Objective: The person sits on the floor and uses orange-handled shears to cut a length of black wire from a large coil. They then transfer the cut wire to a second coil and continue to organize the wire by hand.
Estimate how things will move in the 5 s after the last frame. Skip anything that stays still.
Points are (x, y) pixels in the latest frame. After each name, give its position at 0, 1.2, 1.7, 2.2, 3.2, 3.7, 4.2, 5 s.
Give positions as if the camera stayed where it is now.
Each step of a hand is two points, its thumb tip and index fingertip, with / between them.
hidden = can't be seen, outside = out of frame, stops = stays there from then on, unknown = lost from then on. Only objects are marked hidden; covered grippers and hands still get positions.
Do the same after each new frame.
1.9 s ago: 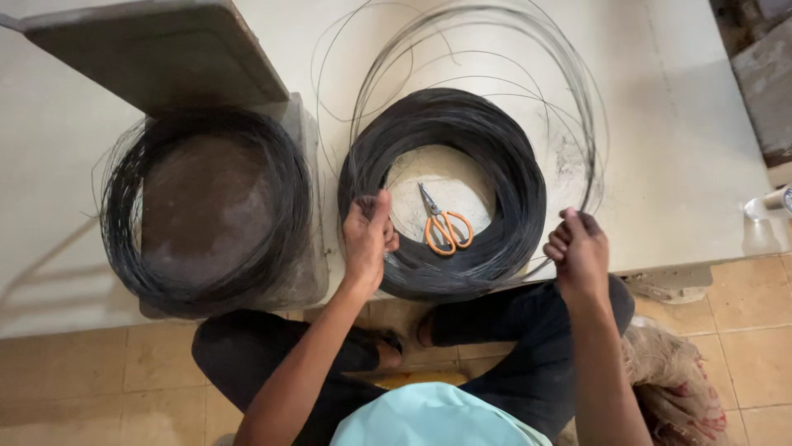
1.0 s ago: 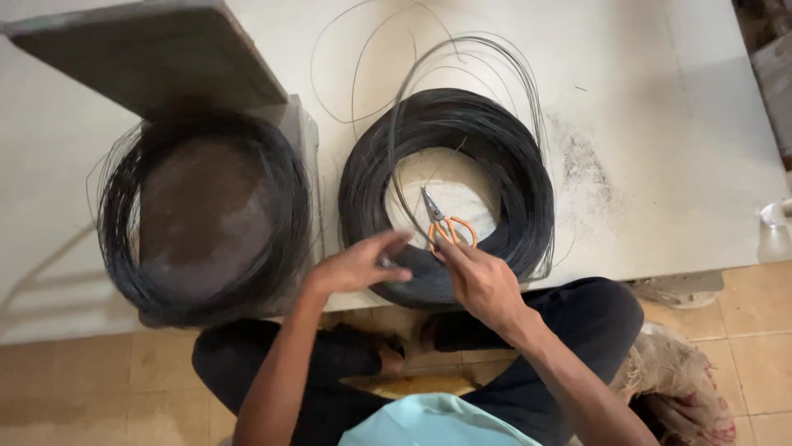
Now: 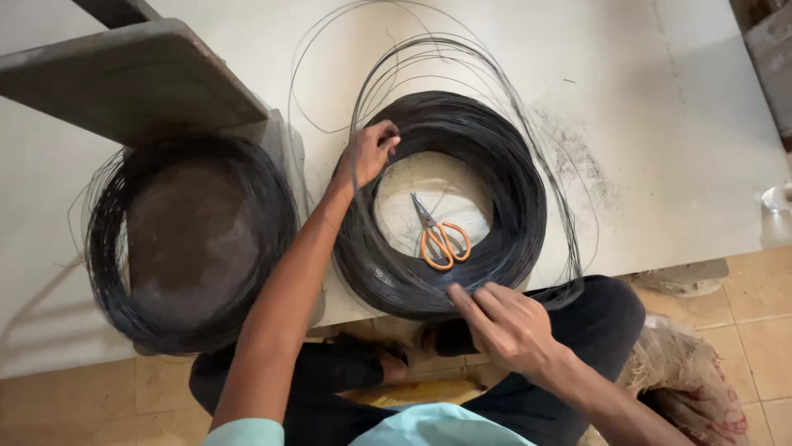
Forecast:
thin bundle of black wire loops: (465, 171) (433, 204) (427, 206) (430, 205) (428, 203) stops
left hand: (397, 138)/(395, 141) (353, 188)/(353, 202) (343, 222)/(346, 223) (348, 226)/(350, 229) (325, 254)/(338, 237) (352, 249)/(343, 223) (358, 246)/(347, 222) (361, 239)/(356, 216)
right hand: (473, 307)/(453, 286) (394, 302)/(401, 284) (353, 293)/(371, 276) (356, 287)/(374, 275) (343, 259)/(353, 261) (349, 254)/(359, 266) (351, 262)/(360, 273) (350, 263)/(359, 272)

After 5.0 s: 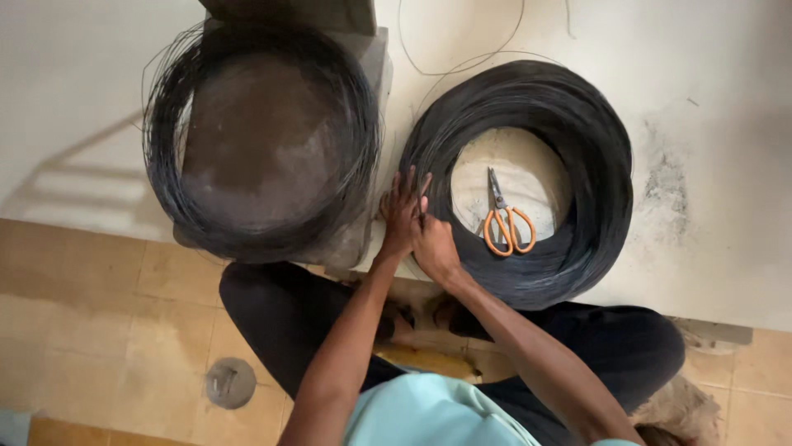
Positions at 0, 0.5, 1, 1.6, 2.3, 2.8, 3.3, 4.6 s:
thin bundle of black wire loops: (522, 182) (521, 190) (521, 193) (522, 197) (524, 194) (526, 200) (533, 202) (554, 205)
left hand: (428, 199)/(431, 174) (423, 197)/(416, 170) (425, 212)/(405, 190) (419, 223)/(414, 197) (425, 241)/(429, 227) (434, 232)/(430, 227) (435, 214)/(420, 191) (466, 186)/(466, 174)
right hand: (415, 221)/(417, 232) (421, 223)/(426, 241) (425, 232)/(426, 233) (425, 230)/(428, 244) (422, 222)/(430, 237) (442, 216)/(452, 232) (449, 239)/(452, 256) (588, 341)/(555, 368)

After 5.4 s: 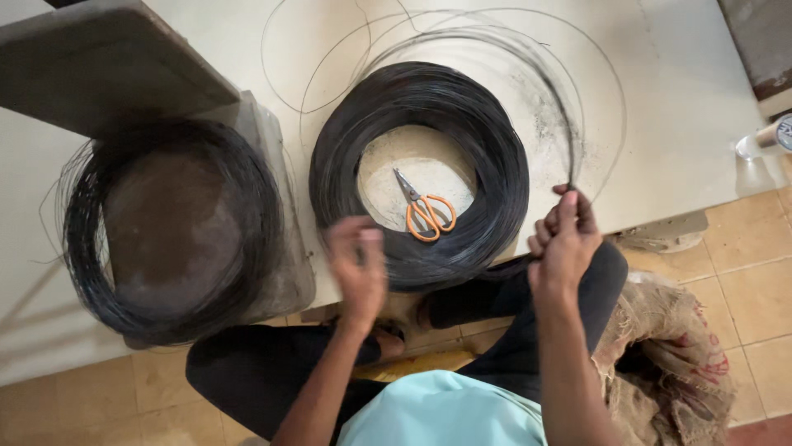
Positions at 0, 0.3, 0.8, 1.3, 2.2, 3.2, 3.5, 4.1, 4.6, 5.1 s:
thin bundle of black wire loops: (458, 155) (436, 162) (434, 151) (430, 154) (447, 162) (439, 157) (435, 159) (434, 169) (437, 180) (437, 180)
left hand: (368, 230)/(359, 220) (567, 232)/(545, 182) (541, 183)/(539, 167) (537, 216)/(536, 203) (545, 221)/(543, 210) (539, 167)/(539, 152) (527, 193)/(528, 169) (518, 227)/(526, 202) (511, 263)/(501, 243) (439, 284)/(441, 282)
right hand: (576, 193)/(562, 189) (532, 211)/(523, 209) (456, 163)/(456, 145) (442, 127)/(452, 121) (499, 147)/(512, 146) (518, 200)/(526, 197) (524, 203)/(523, 212) (510, 241)/(513, 237) (502, 229)/(505, 228) (502, 227)/(505, 232)

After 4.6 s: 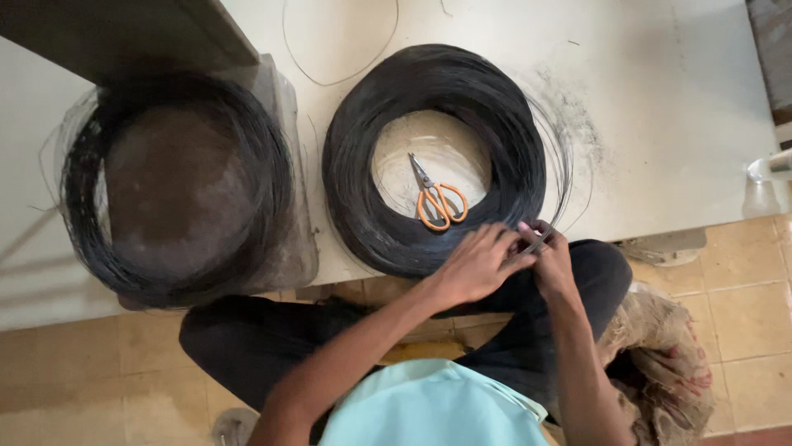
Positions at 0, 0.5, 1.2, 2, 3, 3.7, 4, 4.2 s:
left hand: (531, 261)/(519, 240) (448, 276)/(450, 274) (446, 268)/(456, 259) (449, 271)/(447, 274) (454, 288)/(459, 262) (457, 314)/(461, 260) (382, 142)/(347, 108) (383, 133)/(330, 85)
right hand: (518, 226)/(520, 226) (518, 225)/(519, 230) (508, 238)/(514, 235) (501, 238)/(510, 237) (534, 232)/(518, 230) (521, 229)/(556, 217) (541, 222)/(528, 227) (535, 236)/(525, 237)

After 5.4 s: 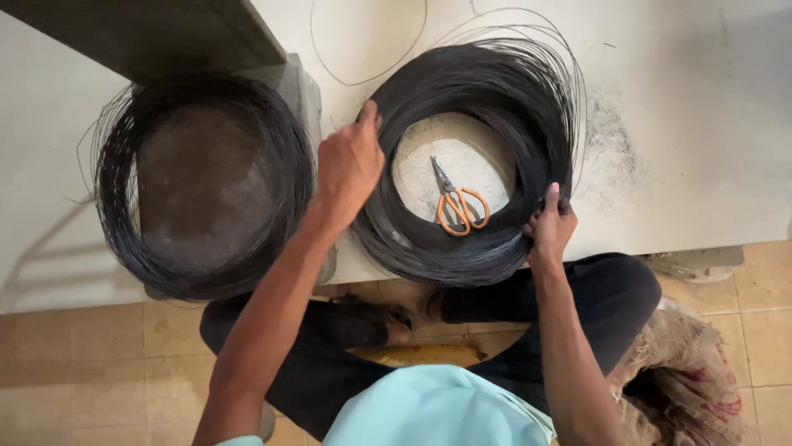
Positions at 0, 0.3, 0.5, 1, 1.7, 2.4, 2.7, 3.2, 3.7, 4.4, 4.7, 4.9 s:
thin bundle of black wire loops: (473, 155) (466, 153) (463, 156) (458, 153) (450, 170) (452, 168) (459, 162) (443, 143) (459, 173) (460, 189) (484, 169) (499, 146)
left hand: (380, 127)/(375, 114) (361, 122)/(357, 100) (370, 132)/(370, 103) (374, 115)/(371, 94) (356, 198)/(352, 185) (379, 222)/(355, 196) (395, 222)/(387, 189) (391, 219)/(389, 190) (352, 210)/(377, 194) (360, 211)/(368, 217) (358, 204)/(377, 213) (368, 203)/(380, 221)
right hand: (555, 185)/(542, 202) (550, 198)/(577, 199) (498, 215)/(513, 199) (369, 249)/(383, 237) (373, 243)/(386, 232) (369, 232)/(388, 247) (378, 235)/(386, 241) (347, 168)/(355, 182) (379, 244)/(395, 251) (558, 244)/(525, 243) (580, 237)/(563, 250) (595, 233)/(579, 249)

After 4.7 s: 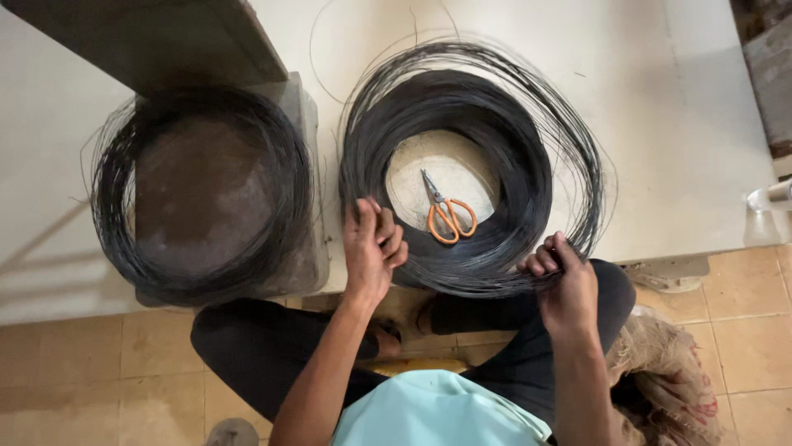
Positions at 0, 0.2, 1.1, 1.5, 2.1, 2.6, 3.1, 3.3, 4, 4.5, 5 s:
orange-handled shears: (443, 208) (443, 208) (443, 208) (443, 208) (443, 208) (443, 208) (443, 208) (443, 208) (443, 208) (441, 204) (477, 218)
thin bundle of black wire loops: (473, 170) (485, 148) (526, 74) (482, 166) (494, 167) (530, 147) (520, 113) (485, 110) (481, 89) (486, 71) (499, 45)
left hand: (358, 200)/(376, 209) (368, 199)/(378, 216) (354, 140)/(380, 161) (376, 197)/(387, 213) (393, 157)/(387, 159) (405, 148)/(408, 167) (395, 104)/(399, 123) (382, 80)/(379, 99) (479, 133)/(483, 109) (465, 95)/(494, 65) (479, 62)/(486, 59)
right hand: (559, 233)/(544, 245) (573, 228)/(558, 242) (640, 178)/(608, 171) (600, 216)/(561, 217) (591, 206)/(577, 215) (642, 184)/(629, 180) (633, 148)/(621, 146) (593, 97)/(588, 103) (510, 160)/(505, 162) (427, 226)/(453, 222) (455, 230)/(474, 235)

